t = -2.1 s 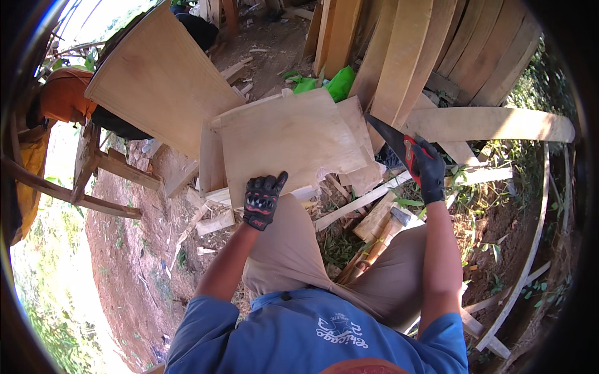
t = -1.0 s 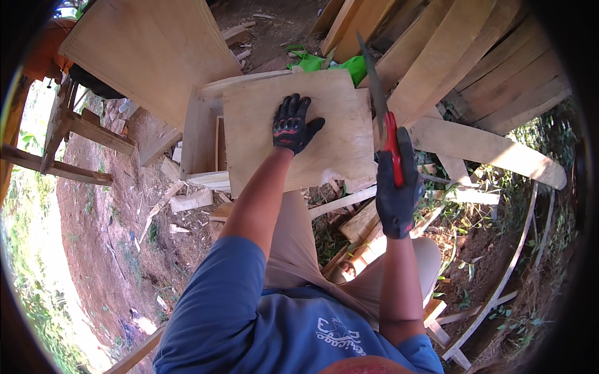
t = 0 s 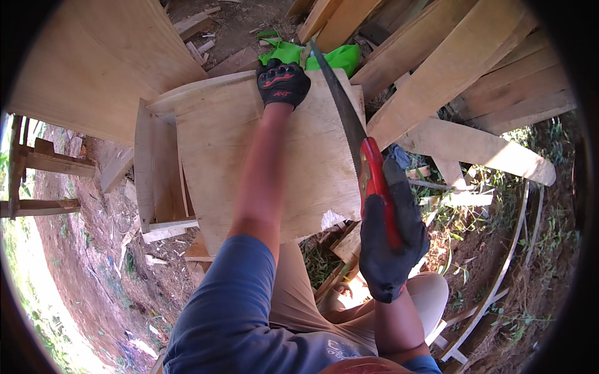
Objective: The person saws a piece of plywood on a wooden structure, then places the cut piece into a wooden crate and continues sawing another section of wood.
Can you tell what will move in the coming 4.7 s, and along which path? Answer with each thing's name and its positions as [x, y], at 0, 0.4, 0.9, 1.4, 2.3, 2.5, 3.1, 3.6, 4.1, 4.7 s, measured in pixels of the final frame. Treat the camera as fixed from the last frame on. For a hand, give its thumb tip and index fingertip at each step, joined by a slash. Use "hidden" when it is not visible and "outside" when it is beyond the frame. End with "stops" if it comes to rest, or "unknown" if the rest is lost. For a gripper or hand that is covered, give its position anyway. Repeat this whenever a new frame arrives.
red-handled pruning saw: [361, 145] [343, 122] [347, 117] [348, 137] [343, 137] [341, 118] [333, 109] [334, 97] [344, 123] [339, 122]
right hand: [372, 195]/[390, 161] [361, 155]/[373, 130] [364, 148]/[374, 122] [356, 173]/[370, 139] [352, 175]/[364, 145] [353, 161]/[364, 130] [328, 150]/[344, 123] [342, 142]/[354, 116] [349, 158]/[358, 135] [342, 148]/[353, 130]

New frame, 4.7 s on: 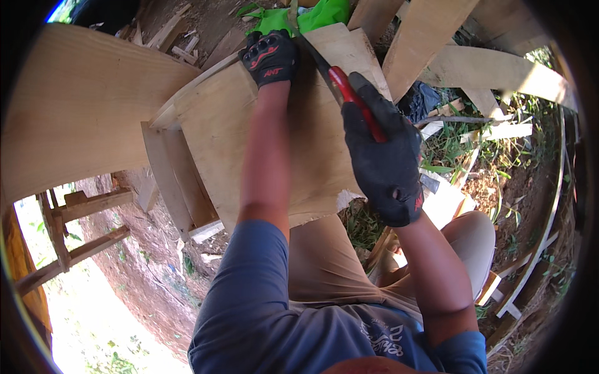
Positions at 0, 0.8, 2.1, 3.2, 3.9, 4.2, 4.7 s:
red-handled pruning saw: [337, 79] [376, 147] [361, 136] [343, 126] [345, 141] [366, 133] [326, 154]
plywood panel with a chipped corner: [283, 126] [280, 131] [286, 133] [279, 136] [276, 140] [292, 139] [293, 129]
left hand: [283, 37]/[278, 43] [282, 40]/[279, 45] [285, 36]/[285, 41] [285, 42]/[280, 44] [294, 44]/[286, 39] [279, 53]/[274, 53] [270, 50]/[266, 51]
right hand: [348, 109]/[356, 84] [393, 183]/[403, 145] [382, 170]/[389, 137] [364, 125]/[359, 115] [353, 170]/[359, 142] [377, 161]/[379, 135] [363, 220]/[356, 195]

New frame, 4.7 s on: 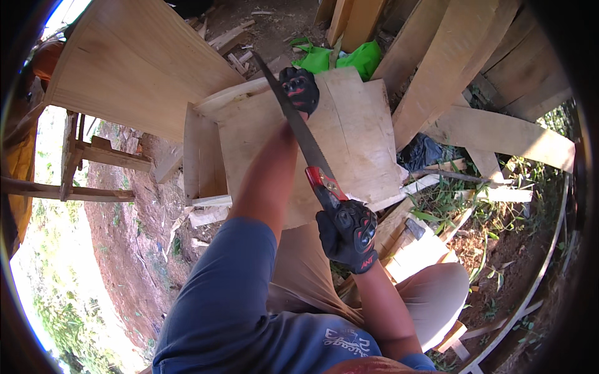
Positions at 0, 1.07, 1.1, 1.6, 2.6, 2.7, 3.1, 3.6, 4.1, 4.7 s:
red-handled pruning saw: [310, 151] [400, 239] [397, 237] [394, 240] [393, 241] [393, 240] [397, 246] [415, 233] [387, 215] [370, 222]
left hand: [299, 80]/[296, 80] [335, 73]/[324, 73] [335, 73]/[324, 73] [337, 71]/[321, 74] [337, 69]/[323, 71] [336, 69]/[323, 72] [337, 69]/[322, 74] [340, 58]/[329, 66] [344, 58]/[334, 53] [338, 65]/[331, 48]
right hand: [329, 213]/[323, 184] [415, 327]/[421, 340] [415, 326]/[420, 338] [419, 324]/[425, 327] [417, 329]/[427, 326] [416, 332]/[428, 327] [415, 337]/[425, 334] [438, 327]/[456, 315] [404, 312]/[416, 312] [372, 306]/[387, 290]

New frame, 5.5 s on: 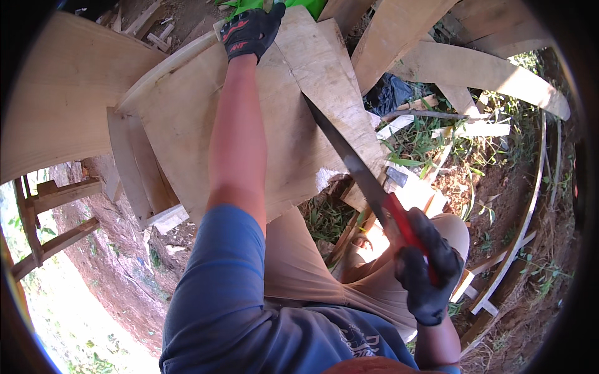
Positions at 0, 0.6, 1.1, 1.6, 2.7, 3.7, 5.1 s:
red-handled pruning saw: [374, 192] [355, 190] [336, 158] [339, 167] [323, 153] [406, 236] [402, 206]
plywood panel with a chipped corner: [257, 120] [253, 123] [245, 127] [254, 121] [244, 128] [225, 127] [164, 181]
left hand: [281, 8]/[258, 18] [281, 13]/[259, 17] [281, 9]/[260, 22] [286, 10]/[260, 16] [284, 11]/[265, 17] [253, 88]/[237, 62] [167, 236]/[167, 226]
right hand: [413, 246]/[413, 209] [385, 246]/[386, 212] [358, 192]/[358, 164] [355, 204]/[358, 171] [341, 189]/[345, 159] [423, 275]/[423, 251] [415, 225]/[418, 204]

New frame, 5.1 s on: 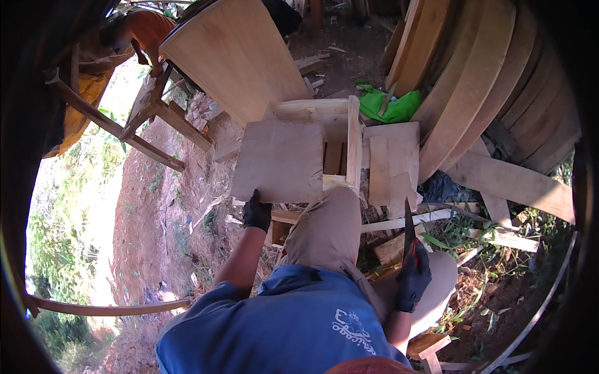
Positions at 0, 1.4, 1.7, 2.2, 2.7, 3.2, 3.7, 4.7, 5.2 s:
red-handled pruning saw: [409, 238] [406, 240] [406, 242] [403, 242] [398, 248] [394, 235] [392, 239] [395, 240] [397, 241]
plywood panel with a chipped corner: [280, 161] [309, 141] [314, 144] [315, 144] [315, 145] [307, 144] stops
left hand: [256, 189]/[259, 186] [270, 112]/[264, 119] [278, 121]/[267, 122] [277, 123]/[274, 126] [285, 139]/[281, 134] [305, 154]/[302, 142] [309, 180]/[316, 159] [307, 159]/[295, 144] [258, 169]/[269, 153]
right hand: [414, 257]/[422, 245] [407, 258]/[413, 249] [403, 262]/[413, 251] [399, 266]/[407, 253] [393, 269]/[402, 252] [388, 262]/[398, 248] [388, 263]/[396, 247] [386, 269]/[397, 250] [385, 263]/[395, 250]

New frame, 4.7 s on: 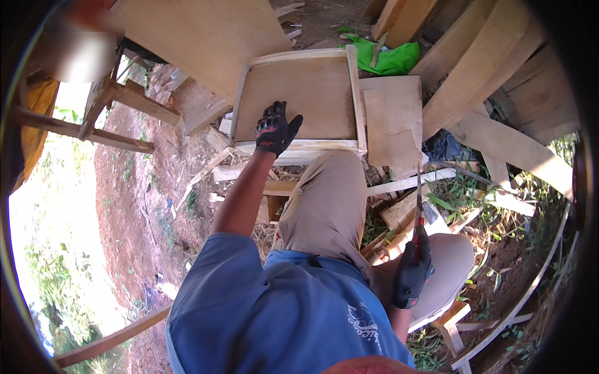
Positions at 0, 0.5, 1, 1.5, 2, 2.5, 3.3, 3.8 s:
red-handled pruning saw: [418, 215] [422, 217] [421, 217] [412, 217] [376, 251] [369, 229] [359, 196] [359, 196]
plywood panel with a chipped corner: [298, 100] [298, 99] [300, 96] [264, 89] [276, 88] [335, 138] [286, 101] [305, 96]
left hand: [303, 121]/[284, 103] [241, 138]/[252, 117] [248, 125]/[253, 107] [226, 101]/[223, 92] [173, 89]/[177, 85] [237, 96]/[221, 92] [234, 116]/[234, 111] [245, 108]/[242, 107]
right hand: [413, 250]/[422, 227] [413, 245]/[421, 228] [412, 245]/[420, 229] [407, 246]/[415, 230] [359, 254]/[374, 228] [344, 191]/[348, 188] [287, 136]/[286, 129] [297, 129]/[299, 127]

